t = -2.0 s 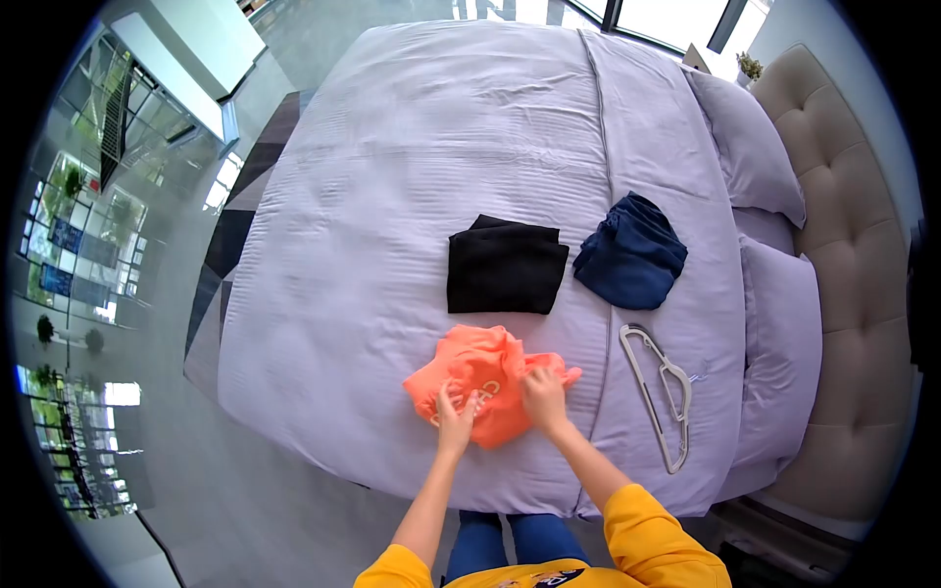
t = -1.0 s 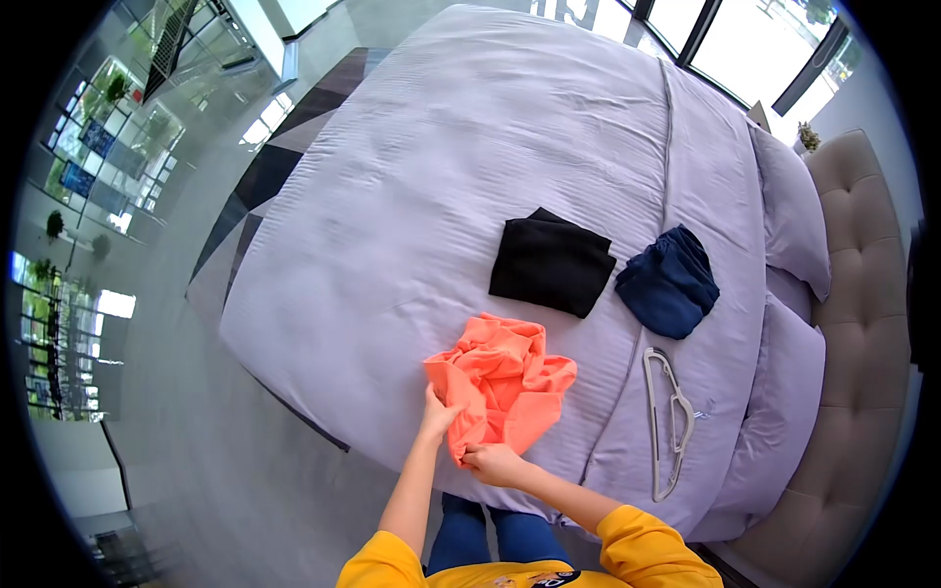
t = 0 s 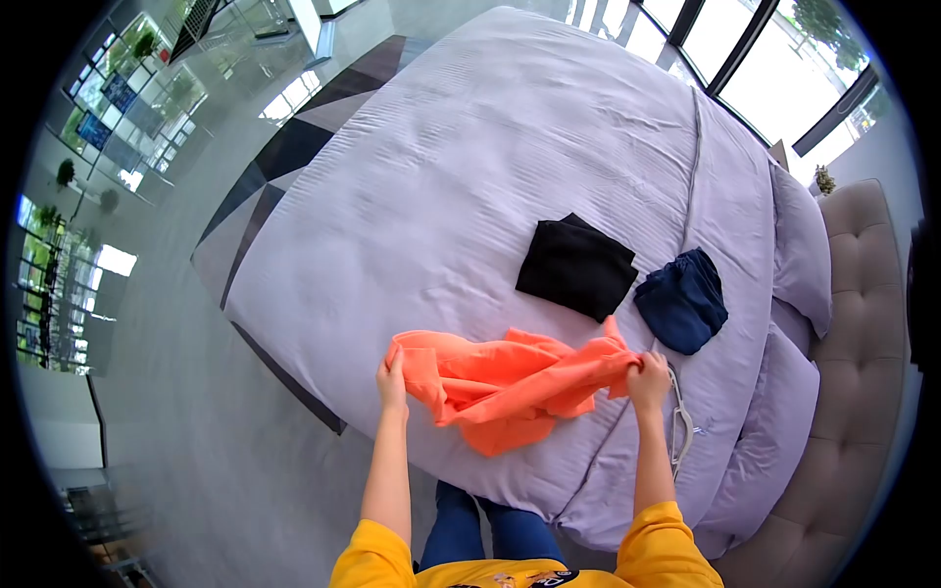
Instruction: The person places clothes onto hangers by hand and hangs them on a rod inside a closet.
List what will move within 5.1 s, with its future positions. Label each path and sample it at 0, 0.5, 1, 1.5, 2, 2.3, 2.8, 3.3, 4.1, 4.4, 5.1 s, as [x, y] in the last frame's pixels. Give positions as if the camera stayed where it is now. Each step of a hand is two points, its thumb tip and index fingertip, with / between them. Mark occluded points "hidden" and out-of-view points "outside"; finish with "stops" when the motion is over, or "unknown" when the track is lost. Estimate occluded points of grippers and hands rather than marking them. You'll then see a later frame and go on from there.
coral orange sweatshirt: [510, 385] [526, 400] [530, 418] [505, 417] [498, 417] [524, 432] [522, 444] [619, 450] [746, 501] [668, 459] [676, 431]
left hand: [400, 347]/[406, 351] [421, 382]/[396, 374] [558, 395]/[572, 376] [411, 295]/[410, 299] [509, 402]/[523, 390] [530, 402]/[522, 382] [518, 423]/[527, 411] [565, 377]/[569, 371] [740, 352]/[777, 338] [609, 383]/[637, 371] [658, 390]/[666, 379]
right hand: [637, 363]/[638, 363] [619, 456]/[628, 439] [541, 485]/[542, 483] [606, 519]/[606, 518] [523, 429]/[531, 423] [588, 468]/[589, 452] [592, 488]/[589, 472] [698, 480]/[709, 467] [847, 449]/[847, 437] [747, 449]/[745, 440] [704, 444]/[701, 435]

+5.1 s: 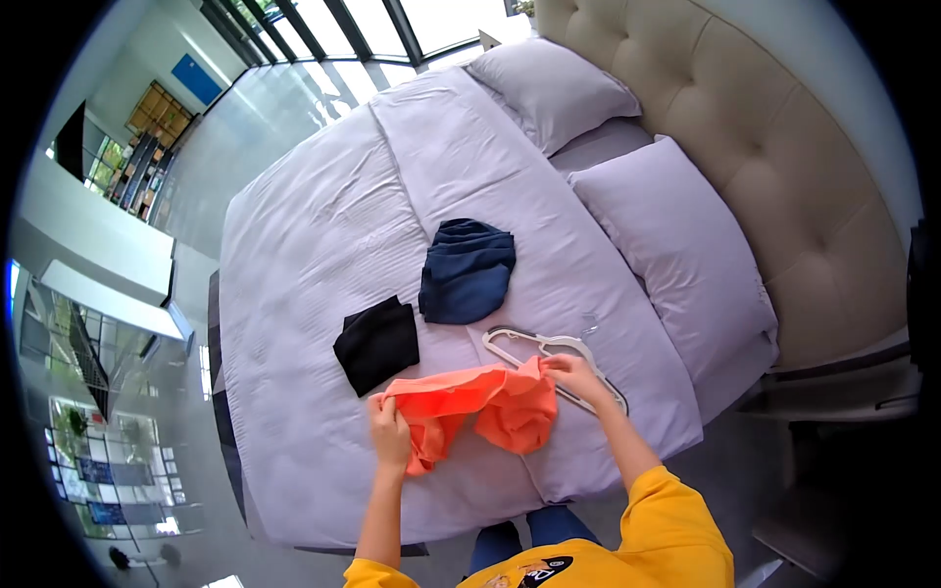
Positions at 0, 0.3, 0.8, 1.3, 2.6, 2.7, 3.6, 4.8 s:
coral orange sweatshirt: [473, 404] [467, 398] [462, 403] [432, 429] [319, 577] [312, 581] [312, 541] [292, 579]
white hanger with metal hook: [556, 353] [556, 360] [558, 355] [500, 384] [287, 503] [284, 494] [257, 473] [250, 501]
left hand: [396, 410]/[397, 397] [394, 417]/[396, 410] [383, 413]/[387, 401] [334, 417]/[335, 394] [261, 520]/[255, 514] [235, 518]/[235, 513] [201, 518]/[203, 523] [223, 501]/[222, 502]
right hand: [546, 370]/[541, 363] [589, 375]/[602, 366] [592, 362]/[600, 363] [556, 384]/[582, 388] [313, 559]/[337, 569] [373, 540]/[381, 548] [391, 439]/[380, 433] [252, 565]/[226, 516]

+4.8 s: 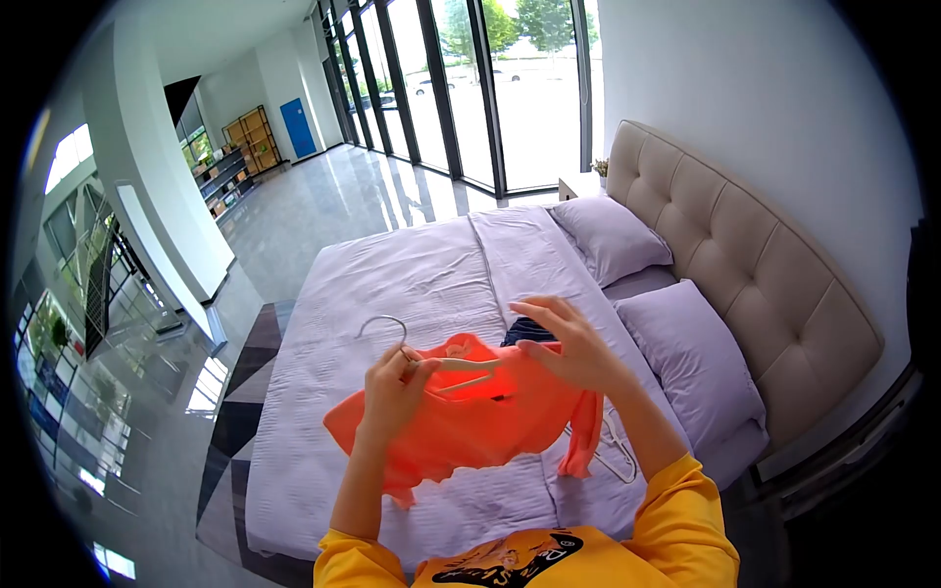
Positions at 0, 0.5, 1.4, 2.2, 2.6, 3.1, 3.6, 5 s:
coral orange sweatshirt: [473, 423] [476, 428] [493, 405] [500, 406] [489, 386] [478, 381] [483, 378] [558, 407]
white hanger with metal hook: [450, 370] [454, 372] [498, 319] [481, 312] [442, 297] [437, 296] [428, 292] [552, 312]
left hand: [434, 359]/[419, 368] [443, 360]/[426, 367] [369, 360]/[374, 354] [385, 355]/[373, 355] [351, 346]/[343, 349] [342, 343]/[334, 345] [338, 342]/[329, 344] [430, 329]/[416, 324]
right hand: [526, 339]/[522, 310] [527, 356]/[540, 360] [577, 327]/[587, 318] [574, 317]/[582, 305] [604, 305]/[606, 289] [612, 286]/[599, 294] [614, 300]/[605, 302] [677, 352]/[694, 345]

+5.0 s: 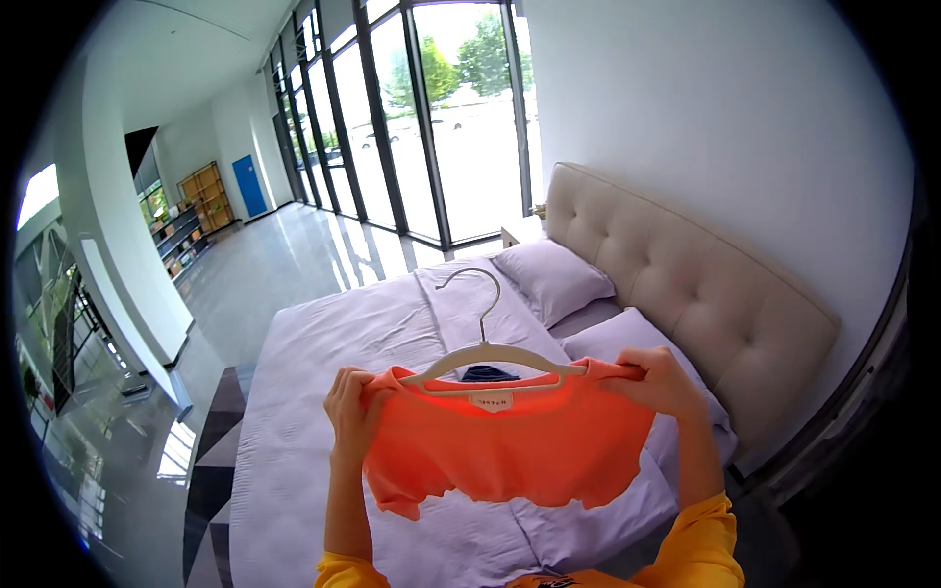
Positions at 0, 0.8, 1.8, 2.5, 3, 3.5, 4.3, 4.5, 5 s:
coral orange sweatshirt: [503, 444] outside hidden hidden hidden hidden hidden hidden hidden
white hanger with metal hook: [487, 363] [773, 515] hidden hidden hidden hidden hidden hidden hidden
left hand: [383, 387]/[370, 384] [617, 412]/[624, 410] unknown

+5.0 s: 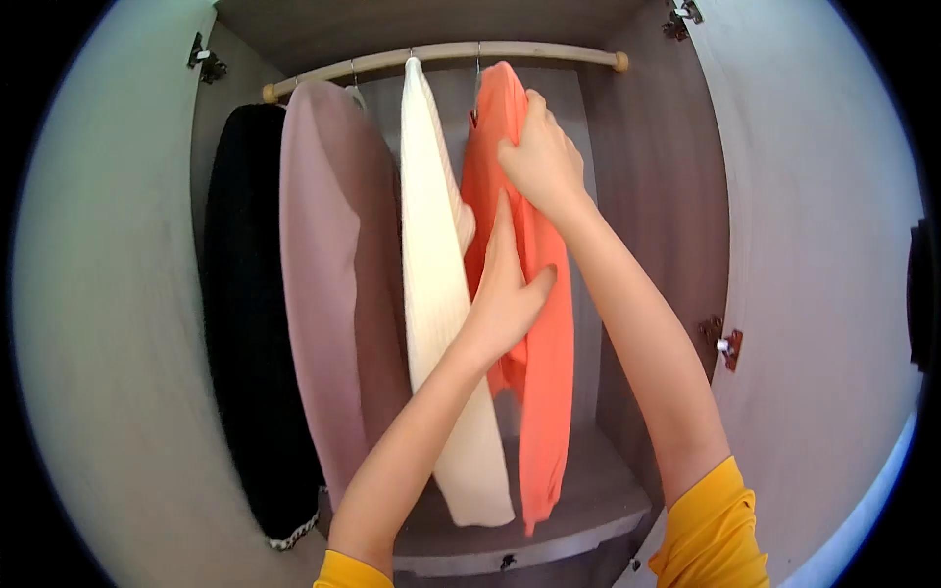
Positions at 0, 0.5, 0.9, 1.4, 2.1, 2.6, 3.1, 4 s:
coral orange sweatshirt: [526, 272] [615, 429] hidden hidden hidden hidden hidden hidden
left hand: [548, 269]/[510, 195] outside/[612, 547] unknown
right hand: [507, 140]/[533, 103] [595, 369]/[636, 273] unknown

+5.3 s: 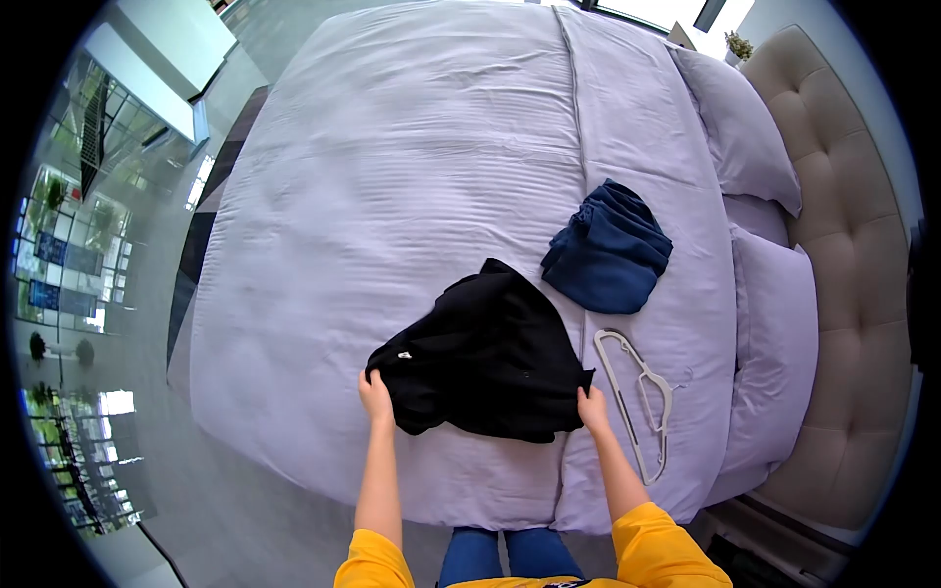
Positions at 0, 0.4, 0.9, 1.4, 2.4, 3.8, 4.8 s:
black garment: [482, 360] [467, 359] [455, 371] [450, 405] [559, 531] [602, 571] [611, 417]
left hand: [372, 366]/[375, 367] [371, 397]/[365, 395] [394, 409]/[378, 405] [374, 441]/[350, 419] [393, 431]/[381, 401] [578, 548]/[595, 501] [620, 423]/[597, 411]
right hand: [578, 387]/[581, 388] [465, 365]/[482, 353] [449, 361]/[459, 357] [465, 418]/[457, 384] unknown

